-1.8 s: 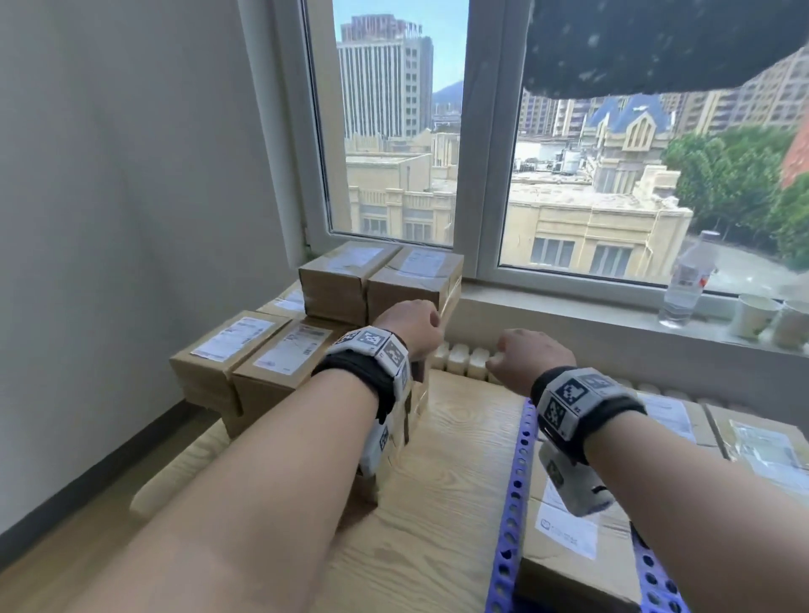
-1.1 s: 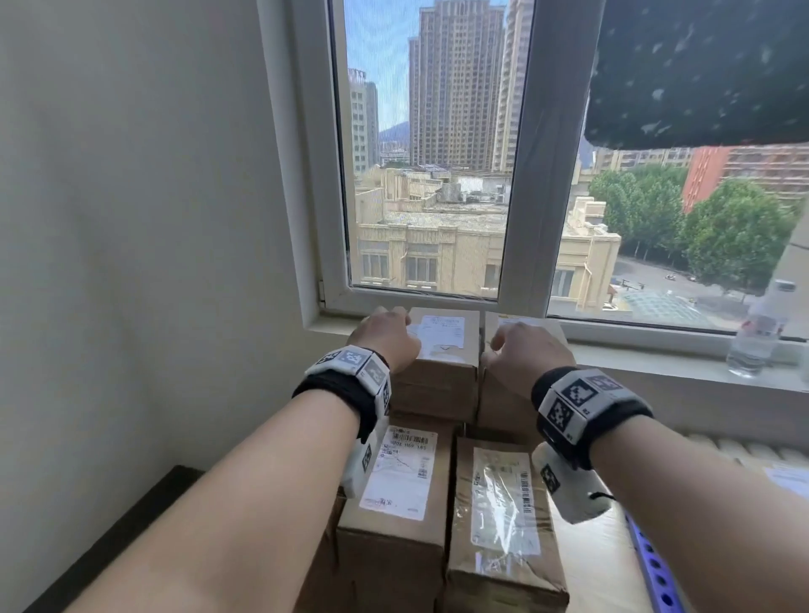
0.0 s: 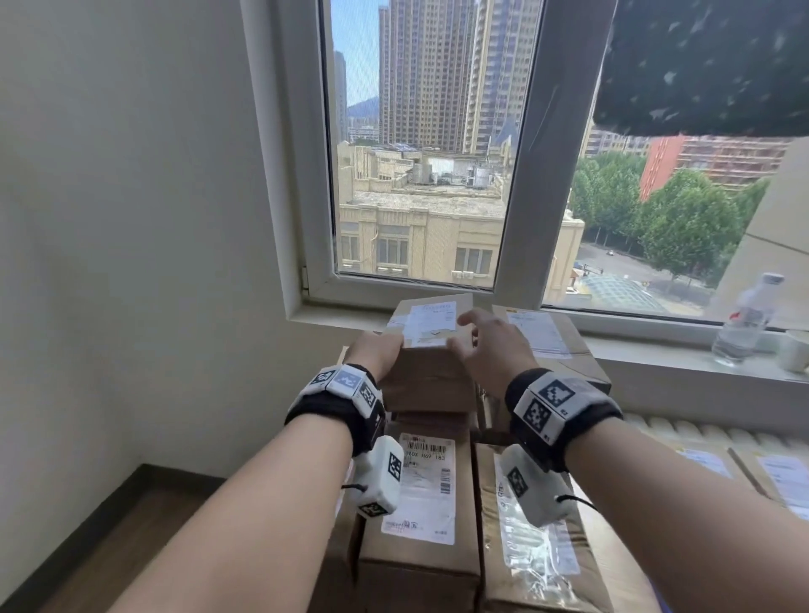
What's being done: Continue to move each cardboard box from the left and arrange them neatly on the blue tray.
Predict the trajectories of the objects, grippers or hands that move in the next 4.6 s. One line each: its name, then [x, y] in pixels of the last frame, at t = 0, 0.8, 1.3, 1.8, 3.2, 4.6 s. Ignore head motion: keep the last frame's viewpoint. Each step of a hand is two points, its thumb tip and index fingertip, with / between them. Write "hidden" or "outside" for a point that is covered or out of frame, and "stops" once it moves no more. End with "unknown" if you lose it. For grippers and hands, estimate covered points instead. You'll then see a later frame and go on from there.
cardboard box with torn label: [432, 348] [453, 255] [625, 269] outside outside outside
left hand: [404, 338]/[401, 353] [428, 245]/[414, 272] [570, 260]/[561, 276] outside outside outside
right hand: [447, 336]/[457, 318] [514, 313]/[513, 253] [673, 302]/[683, 285] outside outside outside

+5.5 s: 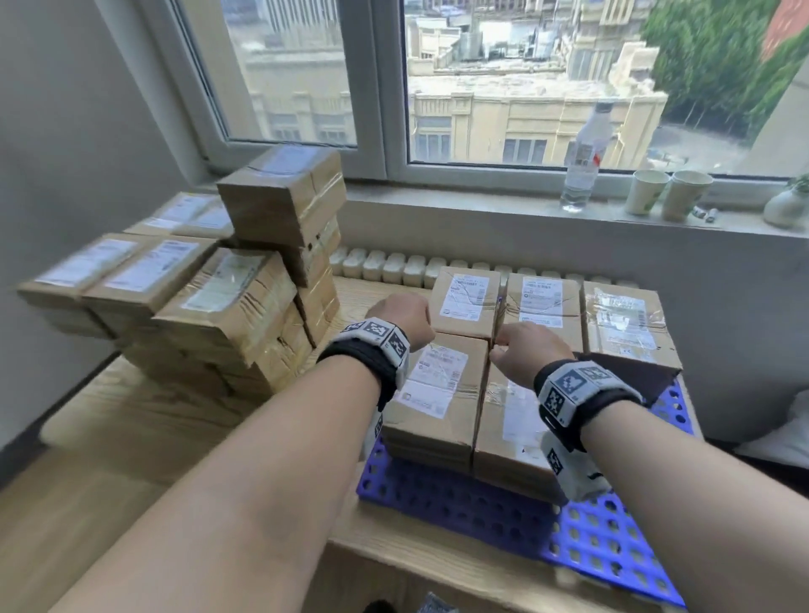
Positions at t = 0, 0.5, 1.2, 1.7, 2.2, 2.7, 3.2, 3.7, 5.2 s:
cardboard box with yellow-marked label: [283, 192] [283, 192] [283, 192] [285, 194] [291, 182] [384, 240] [574, 380] [713, 422] [642, 434]
left hand: [426, 327]/[428, 329] [319, 246]/[322, 248] [235, 157]/[228, 159] [241, 169]/[253, 191] [257, 140]/[277, 181] [368, 202]/[377, 239] [541, 323]/[546, 354] [643, 390]/[657, 394] [595, 400]/[580, 358]
right hand: [492, 347]/[497, 349] [385, 273]/[392, 287] [297, 167]/[321, 194] [294, 181]/[303, 208] [297, 174]/[311, 196] [416, 254]/[421, 272] [648, 389]/[623, 398] [767, 391]/[758, 406] [647, 408]/[645, 429]

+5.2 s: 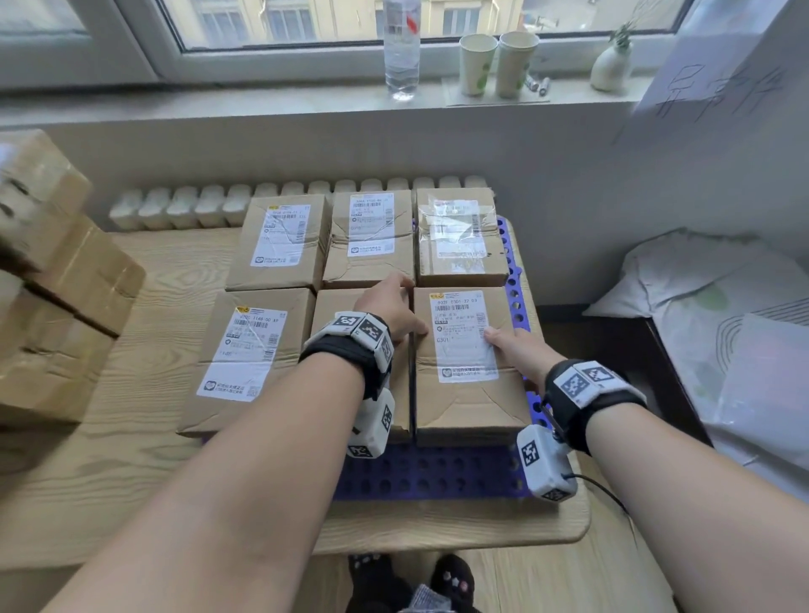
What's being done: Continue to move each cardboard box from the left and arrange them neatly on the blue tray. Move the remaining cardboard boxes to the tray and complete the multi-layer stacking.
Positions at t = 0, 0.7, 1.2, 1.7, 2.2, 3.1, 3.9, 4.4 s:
left hand: [429, 331]/[414, 286] [415, 306]/[406, 279] [344, 326]/[335, 295] [219, 335]/[213, 302] outside outside outside outside
right hand: [480, 325]/[487, 342] [467, 315]/[471, 281] [414, 330]/[413, 305] [286, 333]/[297, 307] [26, 387]/[61, 350] outside outside outside

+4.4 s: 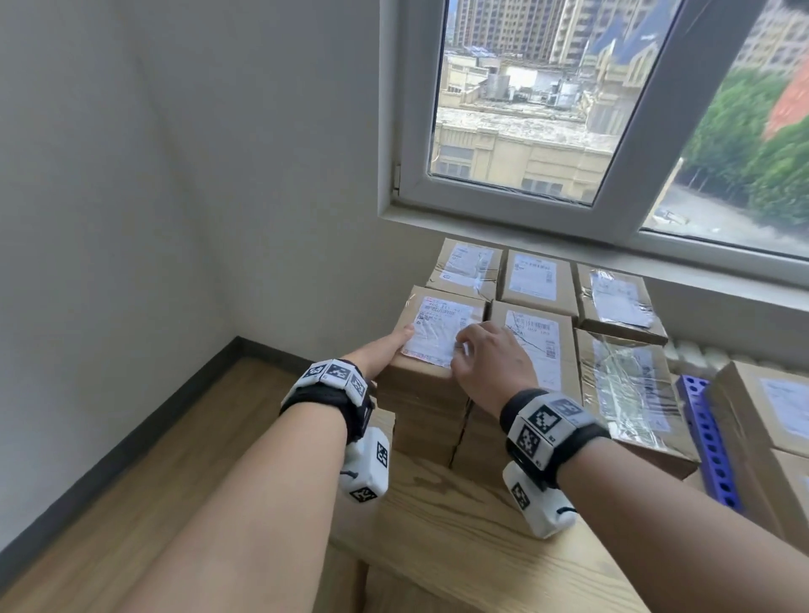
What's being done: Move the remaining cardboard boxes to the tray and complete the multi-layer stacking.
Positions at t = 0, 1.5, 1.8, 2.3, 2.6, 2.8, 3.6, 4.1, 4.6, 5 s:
cardboard box with wrinkled white label: [436, 339] [617, 283] [782, 332] outside outside outside outside outside outside outside
left hand: [414, 324]/[408, 348] [588, 273]/[596, 291] [744, 310]/[751, 334] outside outside outside outside outside outside/[789, 377] outside
right hand: [457, 347]/[456, 339] [675, 314]/[679, 298] outside outside outside outside outside outside outside outside

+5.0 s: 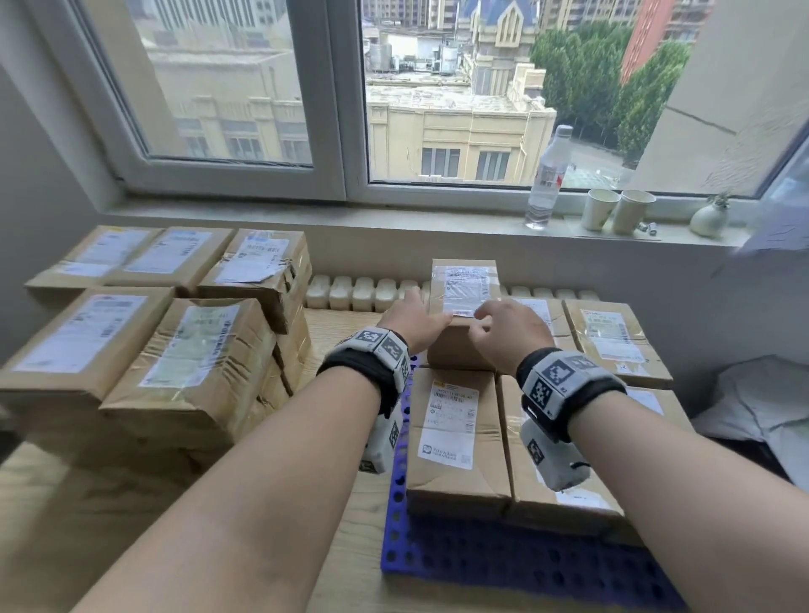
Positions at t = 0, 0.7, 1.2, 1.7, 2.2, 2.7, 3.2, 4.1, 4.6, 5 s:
cardboard box with scribbled white label: [78, 351] [78, 351] [78, 351] [78, 351] [83, 347] [41, 354] outside [105, 305] [455, 345] [588, 343]
left hand: [450, 310]/[415, 293] [260, 322]/[270, 301] [81, 307]/[102, 281] [72, 330]/[69, 300] [93, 323]/[88, 327] [51, 329]/[50, 334] outside [77, 226]/[133, 259] [424, 271]/[432, 292] [545, 301]/[539, 302]
right hand: [476, 322]/[475, 312] [312, 336]/[318, 334] [127, 323]/[152, 313] [89, 336]/[118, 320] [97, 341]/[126, 316] [50, 351]/[89, 309] outside/[34, 279] [146, 283]/[201, 271] [501, 347]/[479, 330] [625, 355]/[607, 346]

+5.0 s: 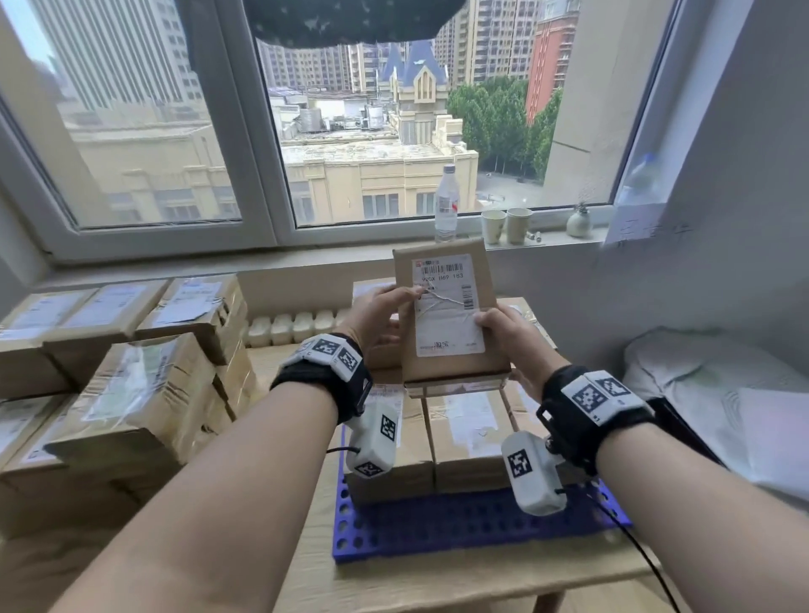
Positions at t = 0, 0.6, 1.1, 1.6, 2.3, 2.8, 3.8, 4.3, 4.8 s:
cardboard box with scribbled white label: [450, 313] [460, 292] [449, 311] stops
cardboard box covered in shiny tape: [133, 402] [133, 402] [133, 402] [133, 402] [133, 402] [133, 402] [169, 400] [180, 399] [206, 389]
left hand: [417, 289]/[418, 293] [426, 269]/[413, 268] [433, 301]/[419, 276] [441, 303]/[425, 281] [438, 311]/[424, 292] [365, 335]/[359, 311] [125, 363]/[112, 338] [134, 370]/[122, 373] [168, 359]/[145, 359]
right hand: [475, 317]/[466, 315] [474, 282]/[474, 286] [465, 297]/[461, 307] [466, 297]/[464, 307] [455, 311]/[458, 297] [395, 339]/[396, 317] [161, 374]/[188, 358] [159, 367]/[185, 387] [194, 358]/[223, 370]

